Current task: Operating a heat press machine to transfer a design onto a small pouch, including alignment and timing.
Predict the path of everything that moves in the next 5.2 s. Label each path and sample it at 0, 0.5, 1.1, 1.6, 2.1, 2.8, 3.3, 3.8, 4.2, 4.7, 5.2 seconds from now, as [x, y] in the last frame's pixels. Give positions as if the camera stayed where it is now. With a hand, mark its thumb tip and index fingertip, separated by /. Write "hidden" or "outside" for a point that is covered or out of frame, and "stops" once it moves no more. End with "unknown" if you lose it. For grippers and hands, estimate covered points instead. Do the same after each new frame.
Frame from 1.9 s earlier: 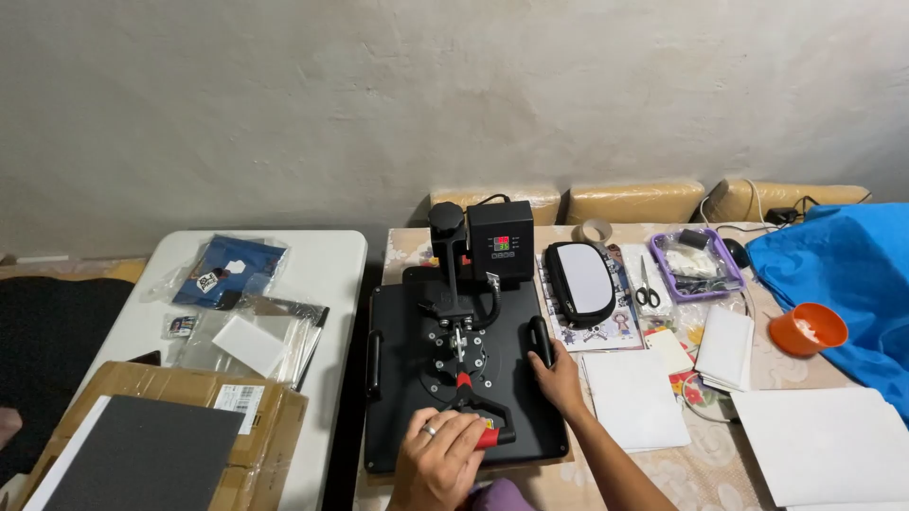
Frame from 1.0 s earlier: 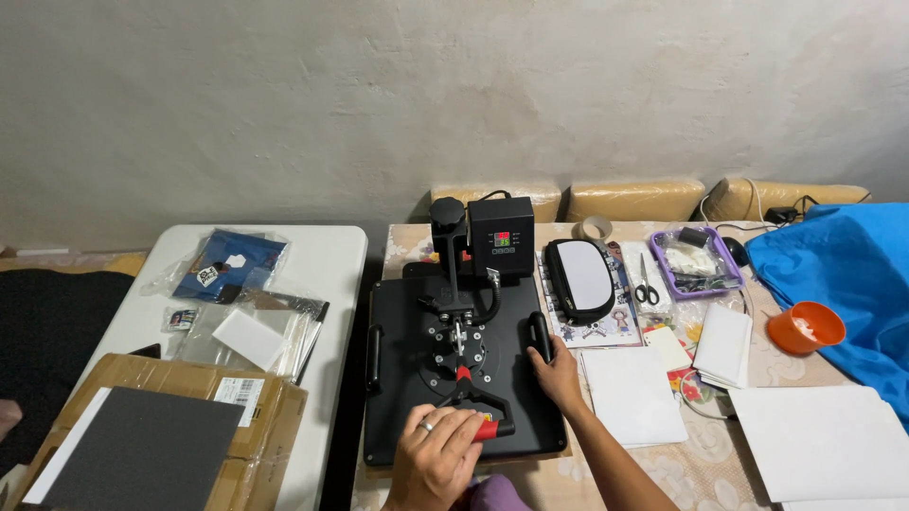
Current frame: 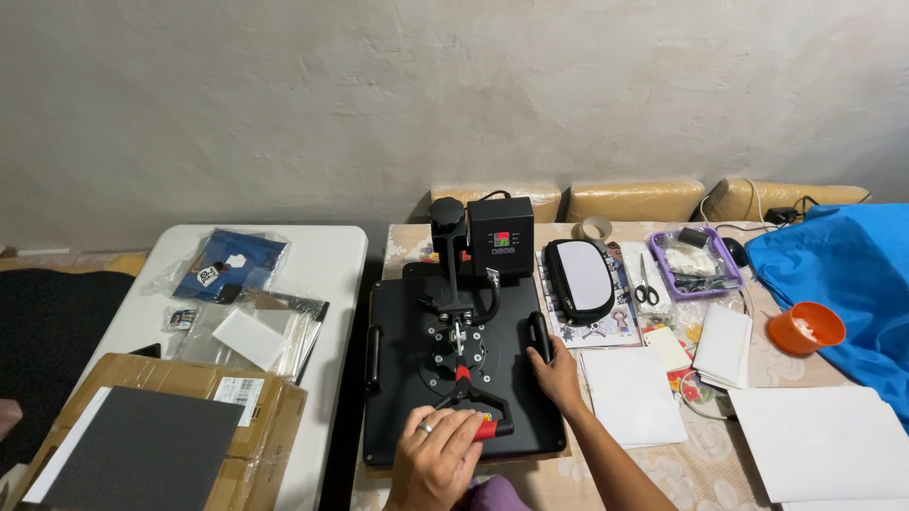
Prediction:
left hand: [470, 424]/[481, 416] [475, 423]/[481, 417] [490, 426]/[485, 418] [521, 436]/[489, 431] [518, 434]/[487, 431] [512, 434]/[488, 429] [510, 438]/[487, 430] [511, 438]/[488, 430] [510, 439]/[487, 430] [509, 448]/[491, 424] [509, 438]/[488, 422]

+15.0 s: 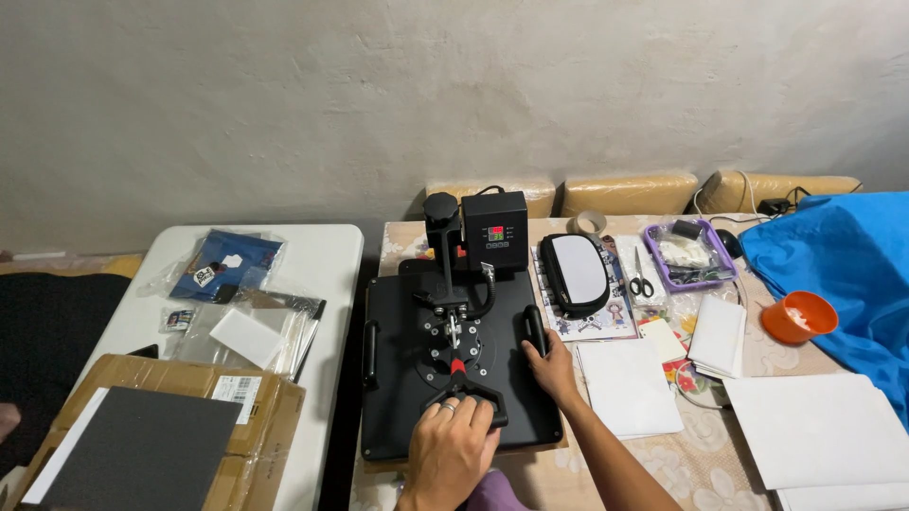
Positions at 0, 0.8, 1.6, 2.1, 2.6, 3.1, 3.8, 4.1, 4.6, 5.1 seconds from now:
left hand: [497, 430]/[483, 421] [497, 430]/[485, 419] [498, 431]/[484, 422] [497, 431]/[484, 420] [497, 430]/[485, 419] [498, 431]/[483, 420] [497, 431]/[485, 419] [498, 429]/[485, 419] [498, 431]/[488, 401] [501, 430]/[490, 393]

